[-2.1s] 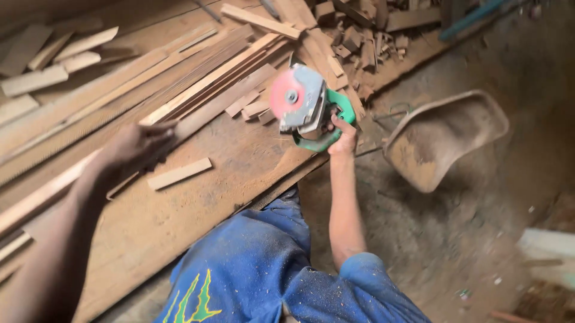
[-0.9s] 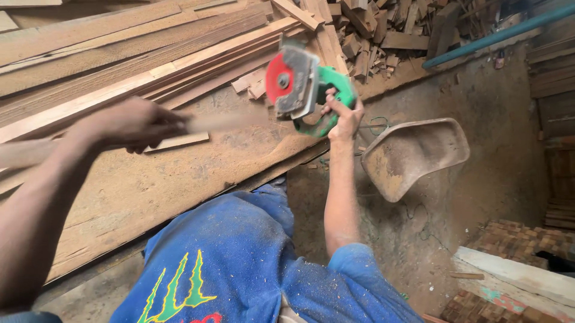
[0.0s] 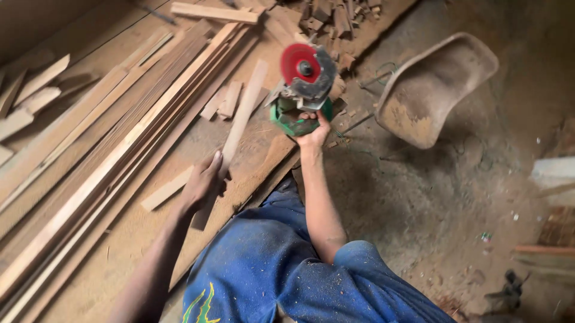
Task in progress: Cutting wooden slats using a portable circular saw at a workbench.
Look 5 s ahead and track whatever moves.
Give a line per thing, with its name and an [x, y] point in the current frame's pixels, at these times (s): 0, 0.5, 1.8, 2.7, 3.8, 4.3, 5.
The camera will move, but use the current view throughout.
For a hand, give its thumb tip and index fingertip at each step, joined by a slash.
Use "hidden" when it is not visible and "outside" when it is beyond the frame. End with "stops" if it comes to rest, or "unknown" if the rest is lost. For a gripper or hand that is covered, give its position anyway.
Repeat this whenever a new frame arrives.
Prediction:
green circular saw with red blade: [304, 90] [300, 105] [297, 105] [296, 102] [268, 112] [264, 107] [269, 86]
medium-length wooden slat: [231, 144] [266, 112] [262, 119] [255, 131] [176, 139] [171, 143] [190, 164]
left hand: [219, 154]/[228, 160] [251, 110]/[253, 140] [254, 125]/[249, 117] [245, 148]/[236, 136] [163, 146]/[170, 143] [174, 139]/[181, 136] [185, 179]/[195, 176]
right hand: [320, 108]/[317, 111] [319, 119]/[314, 122] [312, 121]/[311, 123] [314, 120]/[312, 120] [288, 111]/[287, 79] [282, 104]/[281, 79] [298, 86]/[299, 75]

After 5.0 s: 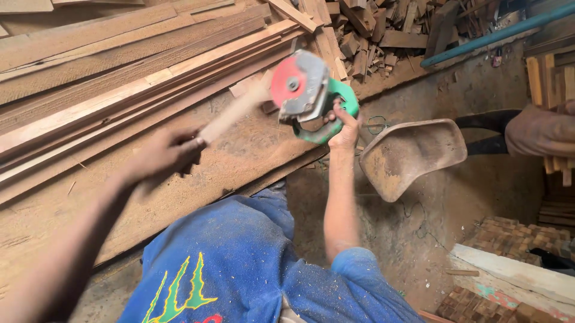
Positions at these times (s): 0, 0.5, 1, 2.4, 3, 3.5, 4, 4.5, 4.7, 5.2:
green circular saw with red blade: [310, 95] [336, 102] [322, 118] [319, 126] [317, 124] [316, 122] [323, 119] [307, 121] [298, 123] [287, 116]
medium-length wooden slat: [211, 133] [208, 156] [273, 138] [349, 127] [330, 129] [329, 140] [285, 140] [219, 94] [215, 92] [195, 99]
left hand: [202, 145]/[208, 146] [194, 185]/[203, 186] [233, 146]/[240, 166] [292, 116]/[296, 122] [273, 121]/[262, 144] [271, 131]/[270, 130] [219, 143]/[227, 143] [197, 97]/[197, 94] [200, 90]/[200, 91] [209, 91]/[207, 98]
right hand: [337, 107]/[340, 98] [347, 125]/[343, 121] [332, 139]/[331, 136] [326, 148]/[324, 148] [327, 144]/[324, 145] [328, 143]/[325, 142] [336, 141]/[333, 139] [332, 132]/[336, 117] [320, 131]/[327, 107] [310, 119]/[318, 95]

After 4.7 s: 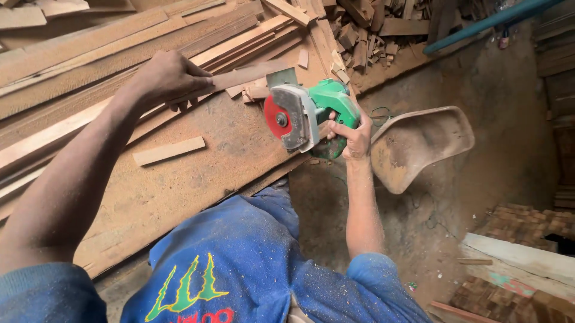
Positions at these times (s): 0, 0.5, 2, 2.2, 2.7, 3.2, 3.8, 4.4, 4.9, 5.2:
green circular saw with red blade: [308, 115] [298, 107] [343, 84] [342, 86] [343, 84] [345, 84] [350, 82] [345, 86] [349, 84] [345, 90]
medium-length wooden slat: [234, 79] [215, 87] [152, 104] stops
bunch of small wood pieces: [251, 91] hidden [246, 69] [246, 75] [252, 71] [255, 67] [229, 27] hidden hidden hidden
left hand: [210, 80]/[208, 81] [218, 81]/[215, 89] [268, 93]/[261, 57] [254, 87]/[261, 66] [251, 73]/[257, 63] [248, 77]/[260, 61] [229, 30]/[228, 21] [208, 73]/[213, 70] [167, 61]/[179, 49] [152, 126]/[153, 74]
right hand: [332, 123]/[338, 98] [322, 110]/[329, 86] [365, 101]/[361, 97] [366, 103]/[361, 100] [364, 101]/[360, 99] [367, 100]/[363, 97] [371, 98]/[365, 96] [368, 101]/[362, 99] [364, 103]/[363, 105] [357, 112]/[357, 113]

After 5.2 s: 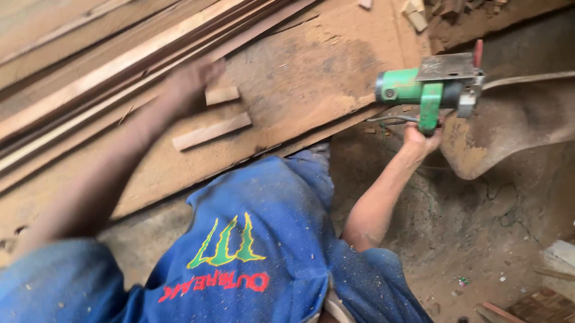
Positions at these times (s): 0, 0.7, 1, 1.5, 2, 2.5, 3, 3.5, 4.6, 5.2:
green circular saw with red blade: [434, 86] [424, 103] [424, 124] [421, 130] [431, 127] [447, 93] [438, 89] [435, 91] [436, 89] [438, 87]
medium-length wooden slat: [212, 131] [282, 37] outside outside hidden hidden hidden hidden hidden hidden
short pale wooden slat: [218, 95] [295, 34] outside outside hidden hidden hidden hidden hidden hidden
long dark brown slat: hidden hidden hidden hidden hidden hidden hidden [220, 53] [209, 61] [209, 61]
left hand: [217, 118]/[223, 65] [280, 43]/[289, 32] outside outside outside [200, 48]/[182, 33] [213, 45]/[197, 41] [211, 51]/[212, 54] [188, 35]/[182, 36] [176, 24]/[174, 21]
right hand: [444, 116]/[443, 117] [438, 132]/[437, 136] [439, 152]/[436, 157] [436, 158]/[434, 154] [443, 154]/[438, 152] [454, 121]/[452, 117] [445, 117]/[440, 115] [443, 117]/[440, 116] [443, 117]/[438, 117] [447, 116]/[442, 113]

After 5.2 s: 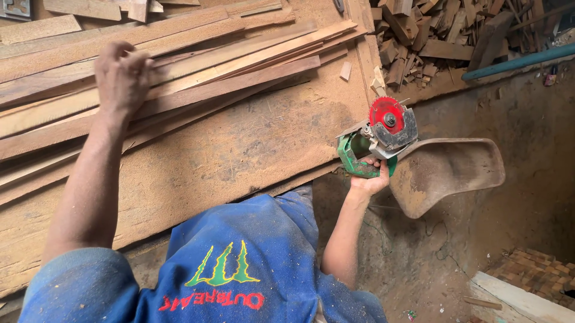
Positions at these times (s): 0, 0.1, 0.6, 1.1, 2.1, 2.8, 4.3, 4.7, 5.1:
green circular saw with red blade: [378, 136] [378, 135] [374, 138] [375, 135] [359, 160] [353, 144] [349, 144] [346, 143] [342, 143]
long reddish-brown slat: [144, 34] [132, 37] [116, 48] [133, 92] [168, 123] hidden [555, 310] [544, 310] [520, 309]
left hand: [149, 66]/[147, 63] [114, 56]/[106, 45] [104, 61]/[95, 64] [141, 85]/[132, 68] [103, 111]/[90, 101] [87, 20]/[76, 33] [306, 168]/[310, 146] [303, 167]/[308, 146] [291, 175]/[293, 149]
right hand: [386, 159]/[383, 157] [386, 158]/[382, 157] [381, 160]/[378, 157] [384, 157]/[381, 155] [364, 183]/[363, 181] [360, 167]/[359, 165] [349, 168]/[347, 166] stops

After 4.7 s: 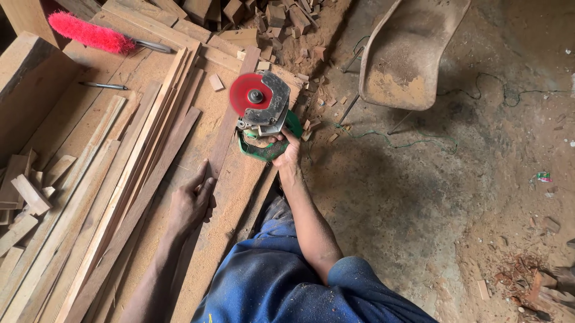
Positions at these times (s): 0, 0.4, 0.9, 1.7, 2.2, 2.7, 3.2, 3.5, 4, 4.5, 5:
green circular saw with red blade: [262, 113] [260, 116] [259, 115] [259, 116] [260, 116] [260, 115] [260, 115] [261, 113] [259, 110] [225, 149] [222, 148]
long reddish-brown slat: [208, 184] [209, 190] [208, 193] [206, 200] [209, 193] [210, 197] [207, 206] [197, 221] [131, 245] [125, 245] [137, 242]
left hand: [213, 181]/[208, 161] [213, 194]/[204, 174] [211, 207]/[203, 187] [205, 220]/[196, 201] [214, 192]/[205, 174] [211, 208]/[203, 187] [207, 222]/[199, 200] [193, 250]/[184, 229] [124, 260]/[134, 259] [125, 242]/[132, 231] [138, 230]/[146, 219]
right hand: [284, 126]/[284, 126] [283, 127]/[282, 126] [283, 128]/[284, 127] [283, 128]/[282, 128] [282, 130]/[282, 130] [284, 129]/[282, 129] [283, 129]/[282, 129] [282, 127]/[281, 128] [283, 114]/[281, 111] [237, 144]/[225, 114] [234, 142]/[223, 113]

